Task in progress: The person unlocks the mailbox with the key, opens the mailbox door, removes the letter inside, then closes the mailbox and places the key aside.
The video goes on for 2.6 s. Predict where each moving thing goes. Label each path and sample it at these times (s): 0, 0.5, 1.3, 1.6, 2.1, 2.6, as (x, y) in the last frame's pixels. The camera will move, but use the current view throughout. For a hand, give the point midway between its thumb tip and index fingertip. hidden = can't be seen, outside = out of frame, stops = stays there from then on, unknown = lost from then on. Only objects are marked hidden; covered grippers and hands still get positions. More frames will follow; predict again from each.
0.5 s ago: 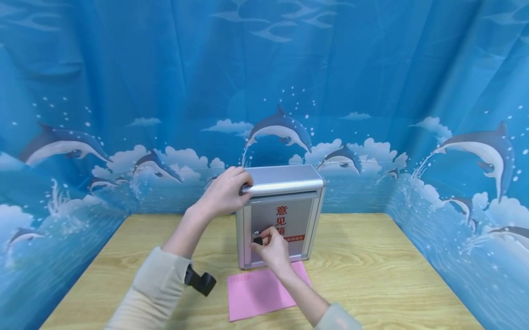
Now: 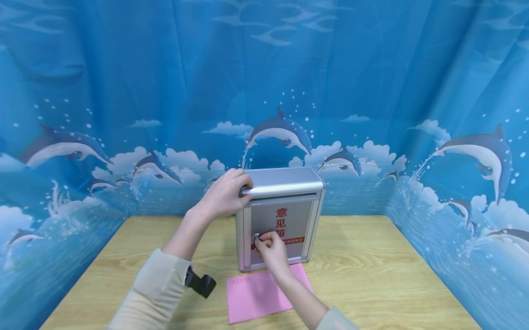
small key with black head: (257, 240) (257, 241) (281, 276) (303, 274) (315, 280) (317, 284)
right hand: (257, 241) (258, 242) (279, 273) (303, 273) (314, 279) (317, 282)

